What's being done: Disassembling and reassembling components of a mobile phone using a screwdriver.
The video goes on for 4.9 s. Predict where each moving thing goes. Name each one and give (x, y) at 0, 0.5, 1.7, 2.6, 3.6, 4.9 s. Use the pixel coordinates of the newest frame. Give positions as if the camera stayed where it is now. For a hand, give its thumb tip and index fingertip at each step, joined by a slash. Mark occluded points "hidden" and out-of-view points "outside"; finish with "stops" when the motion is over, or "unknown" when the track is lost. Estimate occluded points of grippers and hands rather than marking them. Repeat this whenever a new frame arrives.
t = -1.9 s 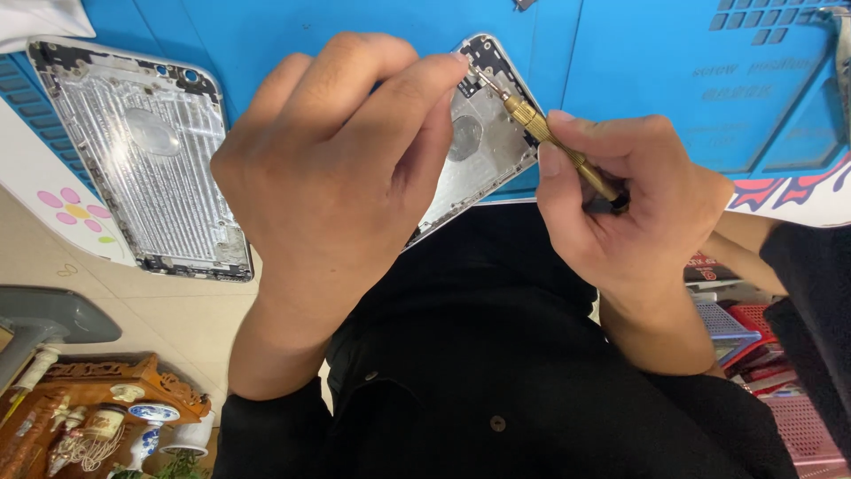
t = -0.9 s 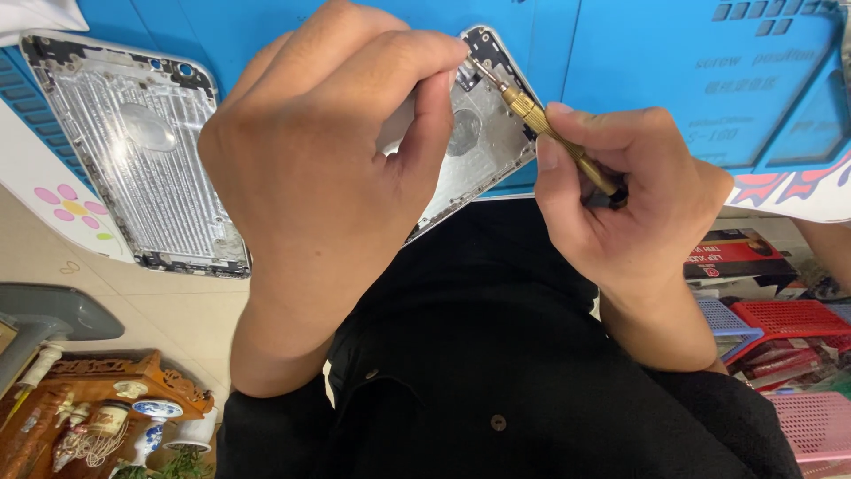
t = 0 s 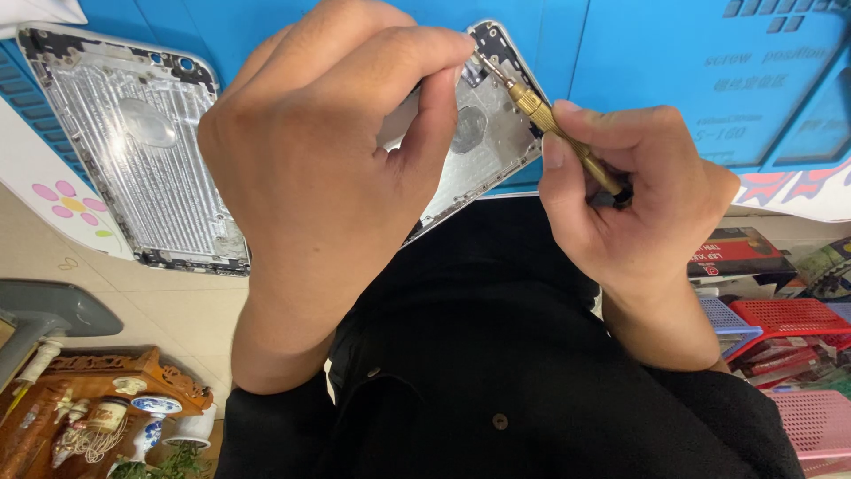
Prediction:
brass precision screwdriver: (560, 134) (556, 136) (546, 138) (538, 149) (540, 150) (545, 138)
left hand: (426, 88)/(448, 66) (428, 89)/(451, 67) (427, 89)/(445, 66) (419, 102)/(436, 84) (421, 99)/(438, 84) (431, 88)/(433, 79)
right hand: (561, 129)/(585, 126) (557, 135)/(582, 134) (530, 123)/(564, 118) (522, 137)/(555, 133) (525, 144)/(559, 140) (533, 143)/(568, 135)

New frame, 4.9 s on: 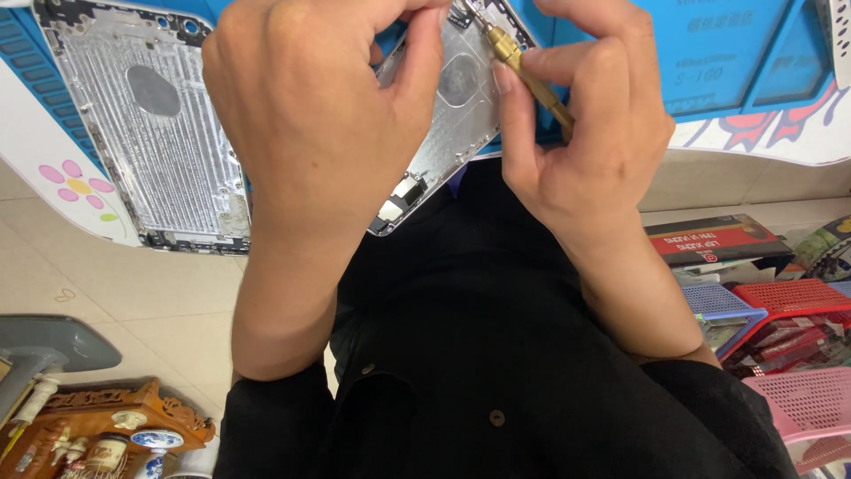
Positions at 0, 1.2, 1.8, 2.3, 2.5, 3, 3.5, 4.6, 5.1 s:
brass precision screwdriver: (528, 75) (575, 78) outside (650, 2) outside (645, 290) (640, 445) (625, 412) (621, 402)
left hand: (419, 16)/(420, 2) (420, 27)/(420, 7) (391, 115)/(393, 68) (381, 209)/(361, 190) (367, 220)/(352, 208) (462, 338)/(428, 315) (520, 451)/(490, 453) (508, 436)/(491, 438) (504, 426)/(483, 433)
right hand: (517, 83)/(549, 65) (560, 68)/(587, 57) outside outside outside (639, 296)/(626, 263) (633, 457)/(615, 427) (627, 428)/(599, 388) (618, 416)/(596, 382)

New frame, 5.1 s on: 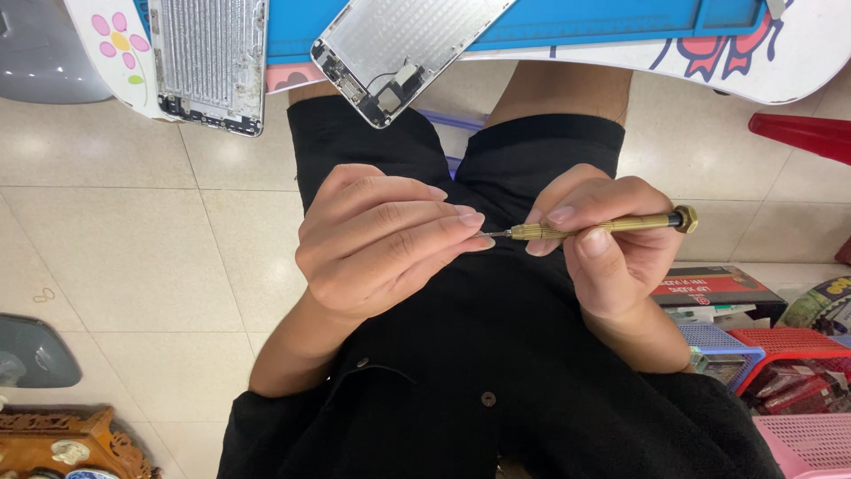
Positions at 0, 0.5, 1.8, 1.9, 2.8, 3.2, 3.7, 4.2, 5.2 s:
brass precision screwdriver: (596, 226) (597, 224) (564, 51) (555, 37) (529, 12) (539, 7) (538, 6) outside outside
silver phone housing with speaker module: (412, 29) (412, 29) (412, 29) (412, 29) (412, 29) (412, 29) (412, 29) (412, 29) (486, 112)
left hand: (491, 242)/(472, 218) (491, 247)/(471, 222) outside outside outside outside outside outside (482, 195)/(453, 58)
right hand: (592, 231)/(575, 220) (590, 228)/(573, 217) (553, 44)/(553, 21) (541, 33)/(545, 2) (520, 22)/outside (529, 10)/outside (529, 10)/outside outside (588, 41)/(576, 8)

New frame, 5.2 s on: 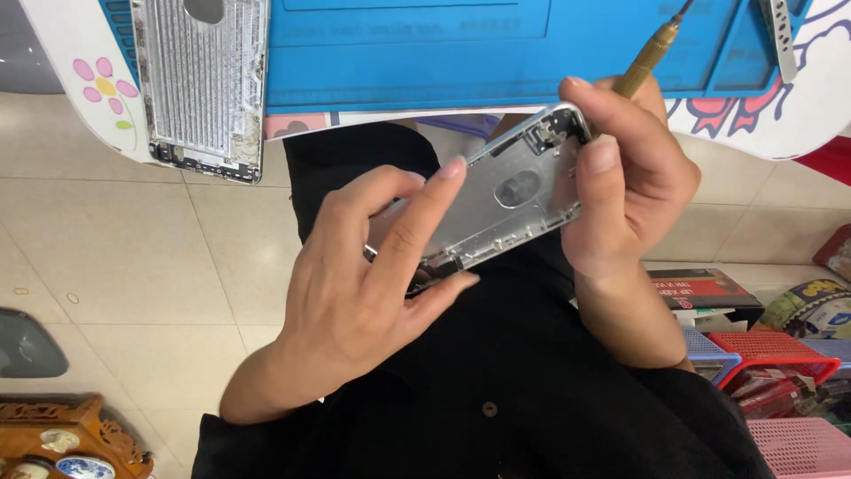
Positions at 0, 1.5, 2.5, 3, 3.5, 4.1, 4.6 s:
brass precision screwdriver: (641, 67) (542, 180) (545, 147) (558, 144) (649, 221) (522, 289) (501, 316)
silver phone housing with speaker module: (481, 206) (450, 273) (466, 245) (470, 240) (466, 239) (480, 274) (483, 276)
left hand: (474, 277)/(449, 165) (439, 211)/(449, 173) (436, 198)/(466, 151) (435, 189)/(448, 148) (421, 190)/(430, 153) (425, 241)/(423, 186) (419, 247)/(410, 193)
right hand: (589, 143)/(577, 98) (538, 211)/(499, 146) (552, 184)/(531, 142) (552, 164)/(534, 134) (591, 270)/(650, 243) (519, 291)/(557, 274) (514, 325)/(529, 306)

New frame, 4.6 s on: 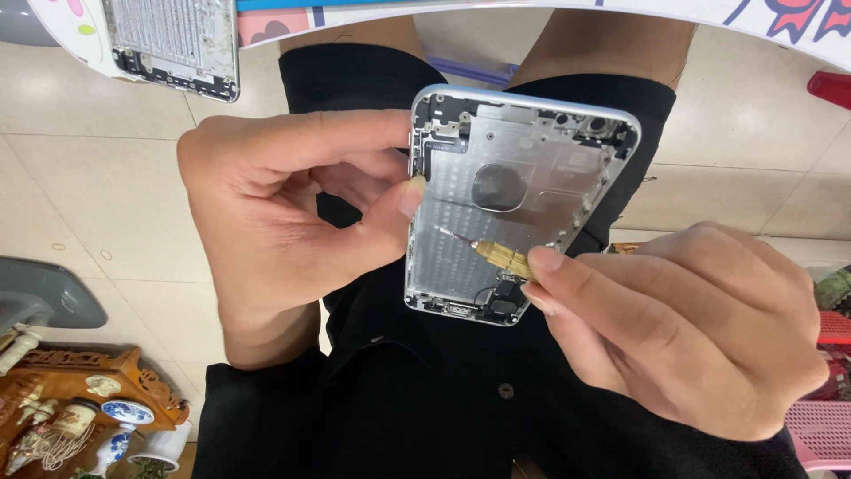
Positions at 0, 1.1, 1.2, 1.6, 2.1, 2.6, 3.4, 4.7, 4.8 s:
brass precision screwdriver: (521, 266) (684, 175) (685, 164) (681, 142) (676, 143) (671, 135) (653, 230) (664, 256) (663, 252)
silver phone housing with speaker module: (497, 210) (467, 47) (464, 24) outside outside outside stops
tiny silver screw: (437, 228) (567, 124) (572, 113) (570, 93) (567, 96) (562, 88) (525, 205) (527, 241) (527, 244)
left hand: (423, 182)/(412, 115) (394, 1)/outside outside/(375, 21) outside outside outside (551, 239)/(522, 186) (547, 268)/(544, 240) (551, 271)/(545, 211)
right hand: (537, 279)/(555, 251) (654, 189)/(683, 168) (653, 165)/(683, 150) (651, 137)/(680, 119) (647, 141)/(673, 123) (644, 136)/(671, 119) (620, 223)/(641, 199) (633, 246)/(651, 225) (635, 245)/(653, 223)

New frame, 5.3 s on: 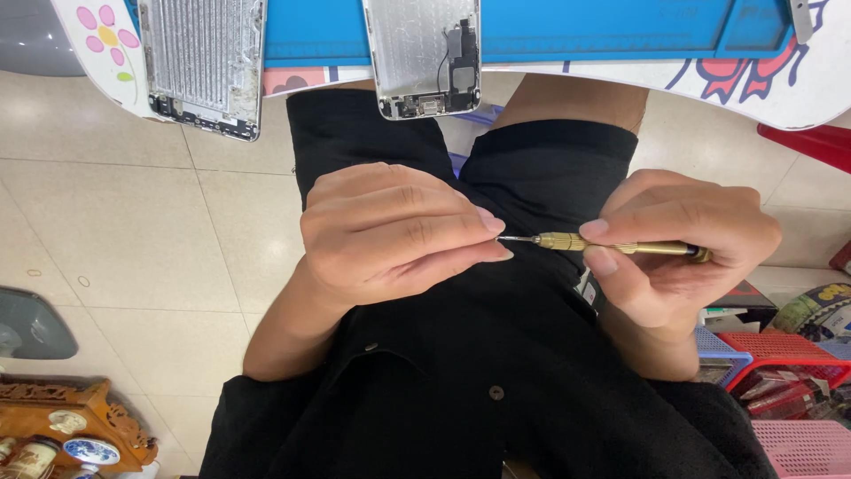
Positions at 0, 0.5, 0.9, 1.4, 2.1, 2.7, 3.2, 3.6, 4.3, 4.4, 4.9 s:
brass precision screwdriver: (612, 245) (612, 248) (611, 250) (609, 242) (548, 56) (488, 21) (477, 18) (478, 22) (476, 22) (474, 21) (456, 30)
tiny silver screw: (499, 238) (499, 238) (499, 238) (499, 238) (437, 43) hidden hidden hidden hidden hidden hidden
left hand: (511, 252)/(492, 224) (511, 247)/(497, 225) (508, 250)/(497, 232) (510, 243)/(496, 202) outside outside outside outside outside outside outside
right hand: (589, 238)/(601, 220) (587, 239)/(601, 222) (589, 238)/(600, 222) (588, 230)/(601, 216) (533, 44)/(541, 34) (477, 17)/outside (471, 26)/outside (466, 30)/(466, 4) (462, 28)/outside (461, 33)/(461, 1) (463, 47)/(469, 8)

